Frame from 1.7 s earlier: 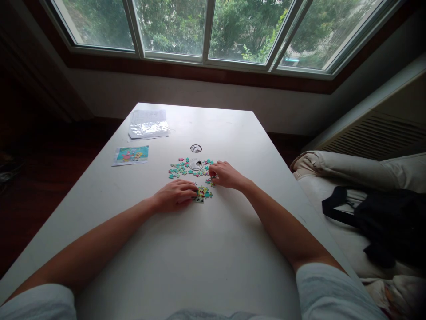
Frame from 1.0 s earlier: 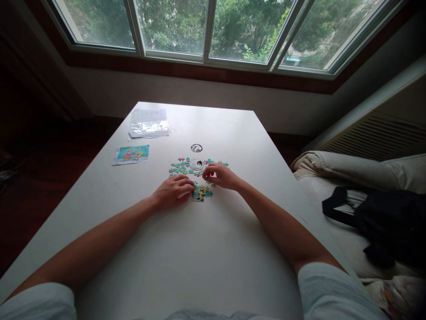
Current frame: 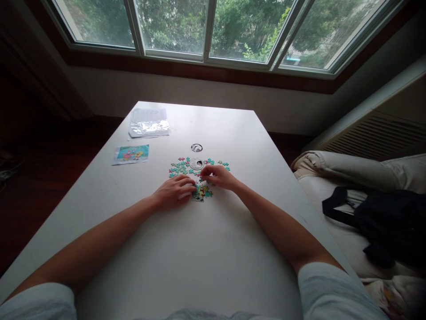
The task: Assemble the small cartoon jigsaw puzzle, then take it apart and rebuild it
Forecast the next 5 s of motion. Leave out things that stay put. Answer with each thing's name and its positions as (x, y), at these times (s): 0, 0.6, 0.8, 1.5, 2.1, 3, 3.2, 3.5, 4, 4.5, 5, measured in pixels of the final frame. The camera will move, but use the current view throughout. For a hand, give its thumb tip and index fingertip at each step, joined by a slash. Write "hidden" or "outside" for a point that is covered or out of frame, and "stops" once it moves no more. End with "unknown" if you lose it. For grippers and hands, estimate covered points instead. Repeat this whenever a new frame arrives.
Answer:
small teal jigsaw piece: (201, 178) (201, 176) (199, 178) (198, 179) (197, 177) (201, 174) (204, 173) (206, 173) (211, 172) (209, 174) (207, 173)
left hand: (190, 196)/(197, 192) (190, 197)/(199, 191) (190, 196)/(198, 191) (190, 194)/(198, 190) (190, 191)/(198, 187) (189, 190)/(196, 183) (189, 189)/(196, 183) (189, 190)/(196, 182) (193, 186)/(199, 179) (194, 183)/(201, 177) (191, 178)/(194, 176)
right hand: (203, 178)/(201, 177) (204, 175)/(202, 175) (202, 177)/(200, 177) (201, 178)/(199, 179) (198, 178)/(197, 178) (203, 174)/(201, 175) (205, 174)/(203, 174) (211, 175)/(208, 173) (212, 173)/(210, 172) (209, 174)/(209, 172) (209, 174)/(207, 173)

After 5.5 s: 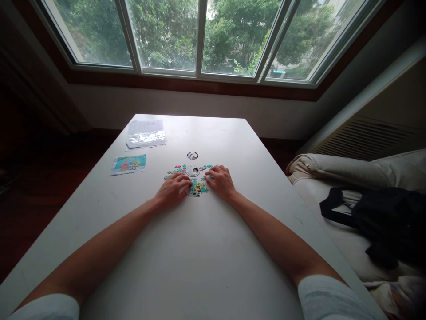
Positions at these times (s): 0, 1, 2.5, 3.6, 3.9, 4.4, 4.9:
small multicolored jigsaw piece: hidden (204, 169) (200, 170) (192, 178) stops
left hand: (189, 188)/(194, 186) (185, 185)/(189, 182) (183, 183)/(187, 183) (182, 181)/(183, 180) (180, 181)/(185, 180) (181, 180)/(185, 181) (181, 180)/(188, 173)
right hand: (206, 178)/(205, 176) (205, 175)/(203, 172) (203, 171)/(199, 170) (192, 179)/(192, 179) stops

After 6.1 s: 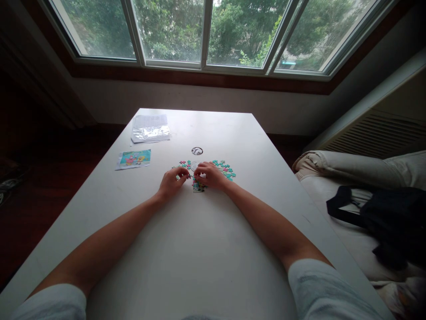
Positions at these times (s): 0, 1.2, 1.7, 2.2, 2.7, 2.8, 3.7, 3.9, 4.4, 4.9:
left hand: (187, 176)/(189, 175) (188, 179)/(189, 180) (191, 181)/(190, 181) (190, 180)/(191, 181) (179, 172)/(186, 169) (180, 173)/(188, 170) (168, 166)/(176, 166) (176, 169)/(183, 167) (182, 172)/(186, 170) (182, 172)/(185, 166)
right hand: (195, 177)/(196, 178) (195, 180)/(196, 177) (195, 180)/(196, 177) (195, 180)/(196, 177) (197, 173)/(194, 172) (197, 173)/(193, 172) (209, 163)/(207, 164) (198, 170)/(195, 167) (194, 173)/(191, 171) (196, 172)/(192, 171)

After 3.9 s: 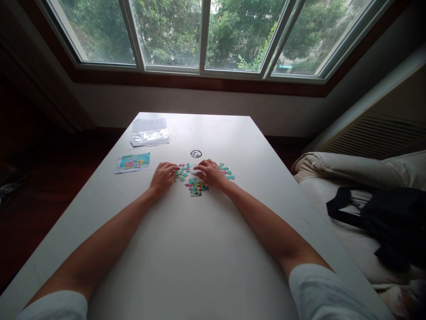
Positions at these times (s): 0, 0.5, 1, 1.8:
left hand: (175, 172)/(181, 170) (180, 175)/(184, 173) (181, 175)/(184, 169) (184, 180)/(187, 173)
right hand: (197, 173)/(194, 170) (193, 176)/(189, 174) (195, 176)/(191, 174) (223, 169)/(220, 170)

